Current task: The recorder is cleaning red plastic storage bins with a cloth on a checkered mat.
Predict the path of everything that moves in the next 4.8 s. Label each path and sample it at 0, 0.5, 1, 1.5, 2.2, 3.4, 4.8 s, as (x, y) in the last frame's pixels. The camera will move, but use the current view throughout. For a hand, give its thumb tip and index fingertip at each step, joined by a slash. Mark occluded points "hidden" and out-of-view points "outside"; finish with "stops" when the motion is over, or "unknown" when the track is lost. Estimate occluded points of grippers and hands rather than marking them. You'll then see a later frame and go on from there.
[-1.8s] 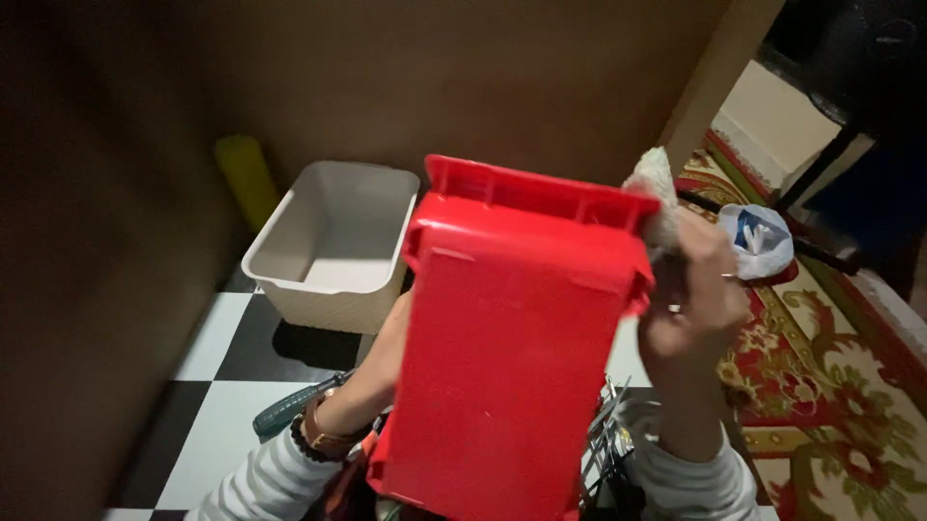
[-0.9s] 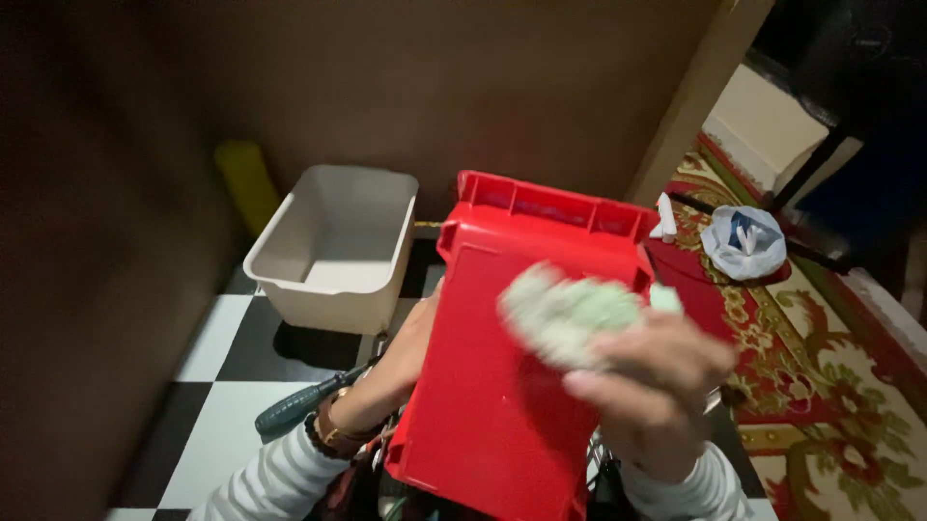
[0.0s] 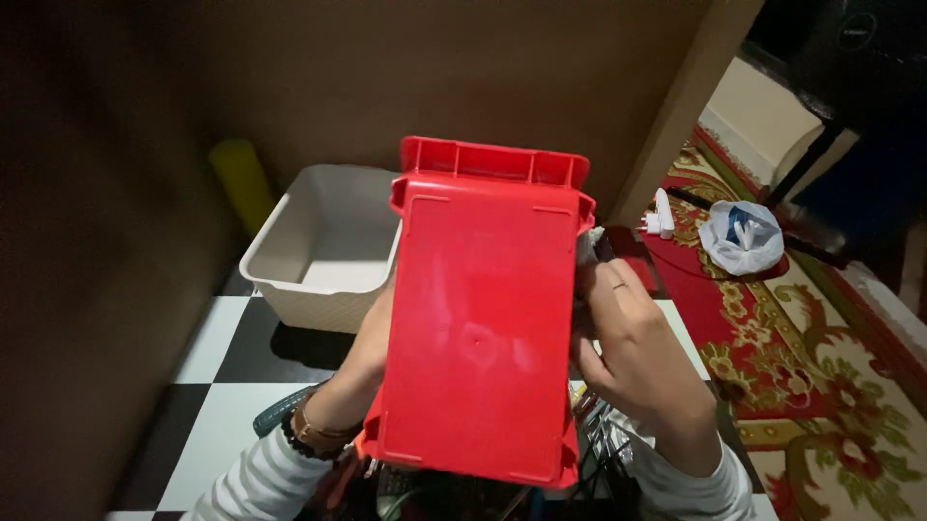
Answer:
red plastic storage bin: (482, 318) (459, 281) (506, 325) (509, 314) (509, 277) (509, 297) (536, 313)
pale green cleaning cloth: (587, 253) (603, 320) (634, 253) (644, 263) (502, 359) (510, 369) (524, 350)
left hand: (442, 314)/(457, 263) (415, 280)/(438, 269) (408, 288)/(438, 277) (433, 309)/(444, 321) (376, 355)/(464, 311) (398, 361)/(465, 314) (424, 361)/(490, 337)
right hand: (583, 332)/(584, 283) (640, 392)/(645, 337) (627, 313)/(642, 288) (650, 311)/(687, 283) (482, 416)/(464, 390) (470, 466)/(461, 439) (505, 425)/(490, 403)

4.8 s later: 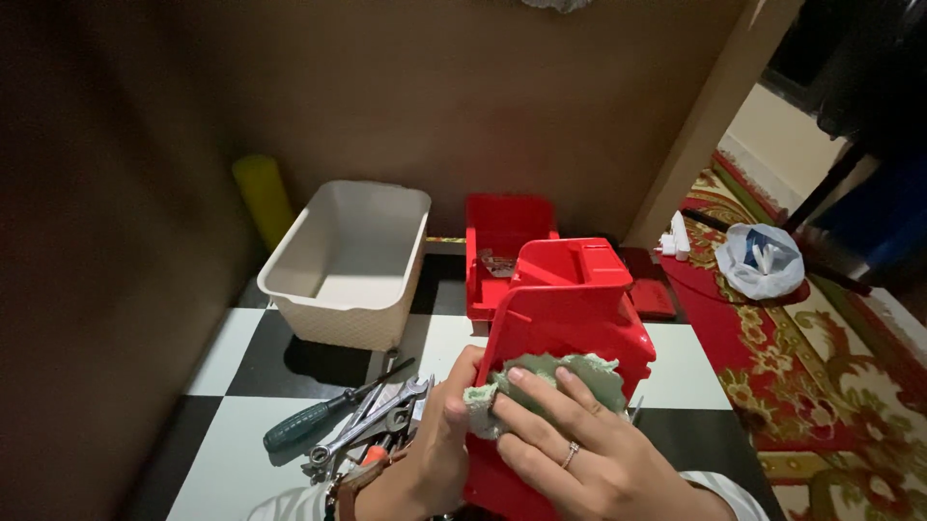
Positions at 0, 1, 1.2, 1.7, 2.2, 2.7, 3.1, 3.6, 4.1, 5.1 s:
red plastic storage bin: (562, 347) (493, 310) (486, 297) (482, 295) (530, 387) (549, 366) (578, 376) (465, 290) (419, 283) (529, 361)
pale green cleaning cloth: (547, 385) (490, 456) (492, 437) (675, 346) (627, 309) (581, 357) (552, 382) (486, 436) (575, 346) (645, 296)
left hand: (446, 398)/(511, 370) (403, 309)/(434, 291) (389, 305)/(445, 296) (424, 316)/(453, 303) (472, 339)/(488, 323) (478, 391)/(506, 372) (496, 451)/(532, 400) (385, 316)/(428, 307) (371, 346)/(412, 330) (418, 308)/(458, 314)
right hand: (528, 466)/(512, 441) (464, 494)/(445, 473) (478, 470)/(457, 474) (521, 458)/(505, 462) (654, 330)/(643, 299) (571, 396)/(536, 367) (537, 426)/(523, 395) (492, 486)/(461, 476) (548, 372)/(546, 378) (660, 323)/(667, 292)

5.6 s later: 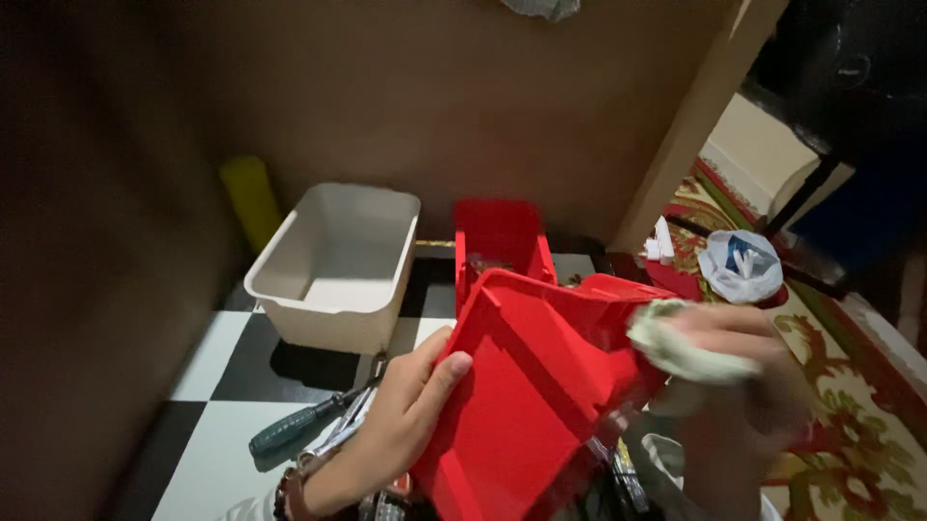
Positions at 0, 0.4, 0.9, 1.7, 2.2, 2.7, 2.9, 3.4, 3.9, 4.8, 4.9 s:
red plastic storage bin: (533, 388) (557, 390) (562, 374) (516, 365) (524, 379) (522, 359) (487, 324) (468, 298) (527, 384) (472, 251) (515, 252)
pale green cleaning cloth: (681, 344) (602, 381) (577, 420) (544, 390) (544, 411) (539, 411) (510, 468) (583, 422) (600, 338) (693, 422) (657, 426)
left hand: (461, 350)/(482, 349) (480, 400)/(497, 403) (438, 460)/(501, 406) (400, 332)/(449, 326) (457, 359)/(488, 361) (432, 398)/(490, 367) (411, 364)/(457, 337) (380, 312)/(433, 296) (426, 332)/(466, 344) (462, 298)/(452, 246) (504, 293)/(495, 244)
right hand: (678, 376)/(666, 340) (610, 430)/(607, 402) (525, 439)/(496, 408) (562, 395)/(549, 383) (563, 458)/(553, 434) (490, 463)/(480, 412) (476, 506)/(439, 496) (543, 461)/(534, 443) (605, 357)/(602, 340) (739, 321)/(712, 322) (670, 333)/(657, 330)

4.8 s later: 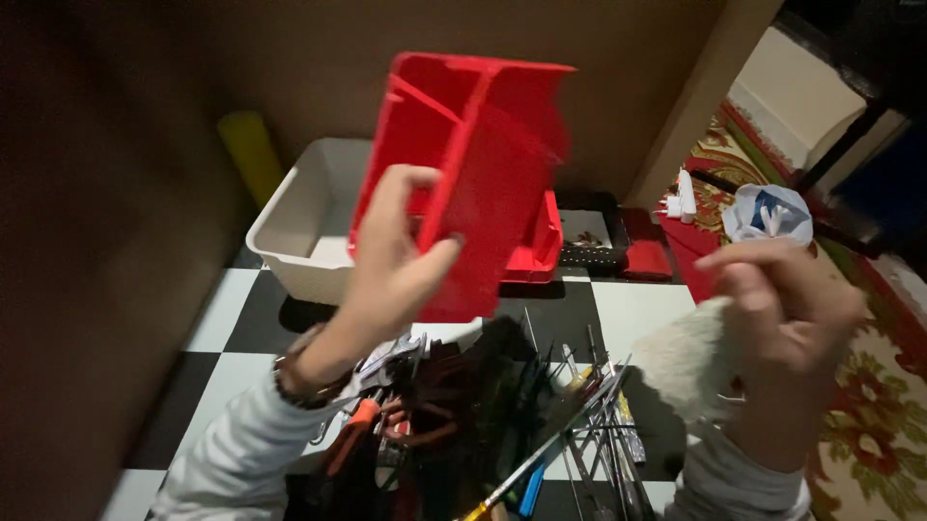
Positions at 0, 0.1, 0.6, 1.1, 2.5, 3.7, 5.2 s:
red plastic storage bin: (461, 188) (507, 190) (554, 173) (594, 255) (518, 182) (520, 167) (521, 165)
pale green cleaning cloth: (687, 362) (648, 365) (560, 333) (786, 291) (585, 261) (600, 249) (569, 250)
left hand: (451, 238)/(440, 183) (495, 233)/(486, 181) (585, 209)/(559, 159) (501, 254)/(531, 227) (473, 202)/(450, 137) (460, 229)/(440, 183) (464, 244)/(452, 197)
right hand: (742, 258)/(713, 261) (667, 271)/(655, 270) (531, 288)/(572, 250) (722, 220)/(716, 208) (580, 185)/(586, 180) (582, 178)/(585, 179) (579, 173)/(582, 176)

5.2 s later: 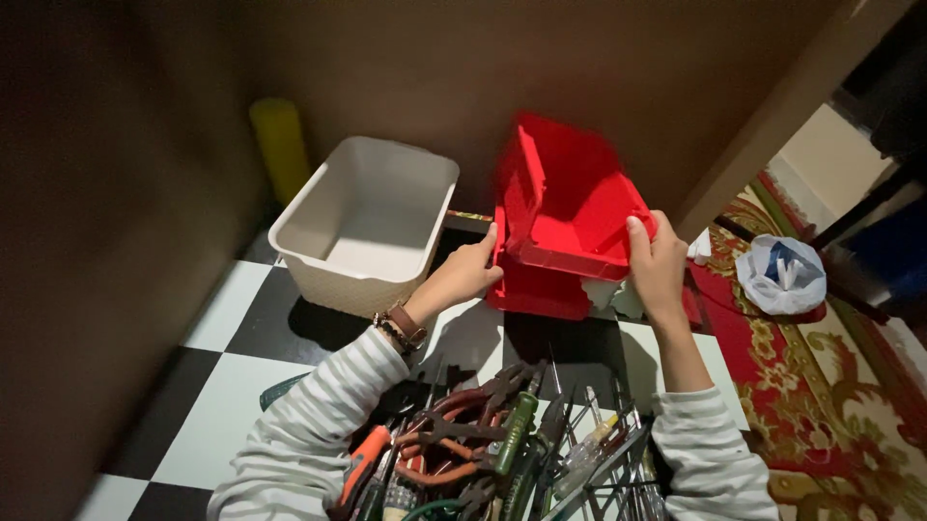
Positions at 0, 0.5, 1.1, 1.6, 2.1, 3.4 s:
pale green cleaning cloth: (611, 295) (611, 299) (609, 297) (609, 298) (625, 294) (715, 243)
white plastic basket: (365, 226) (365, 226) (365, 226) (365, 226) (365, 226) (344, 227)
left hand: (496, 272)/(489, 220) (498, 272)/(490, 220) (499, 268)/(490, 213) (497, 268)/(491, 213) (521, 271)/(513, 220) (392, 296)/(387, 262)
right hand: (635, 216)/(635, 220) (631, 216)/(633, 221) (623, 217)/(629, 221) (616, 219)/(627, 226) (640, 219)/(620, 224) (765, 250)/(788, 235)

